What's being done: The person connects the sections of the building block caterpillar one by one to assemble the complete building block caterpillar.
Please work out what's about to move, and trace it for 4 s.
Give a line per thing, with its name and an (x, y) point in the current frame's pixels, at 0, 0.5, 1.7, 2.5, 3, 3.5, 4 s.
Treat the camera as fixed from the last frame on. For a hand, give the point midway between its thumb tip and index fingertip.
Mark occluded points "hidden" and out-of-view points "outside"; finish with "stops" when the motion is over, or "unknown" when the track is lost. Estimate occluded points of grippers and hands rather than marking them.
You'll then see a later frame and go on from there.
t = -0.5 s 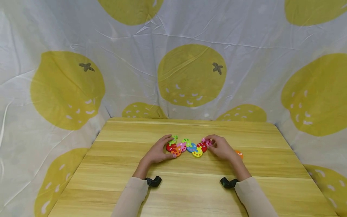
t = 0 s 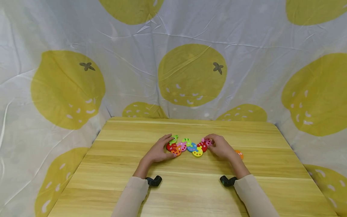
orange caterpillar tail block: (239, 154) (239, 154) (239, 153) (238, 155) (231, 149) (221, 146) (215, 146)
right hand: (202, 144) (203, 144) (228, 153) (233, 156) (227, 150) (218, 147) (211, 146)

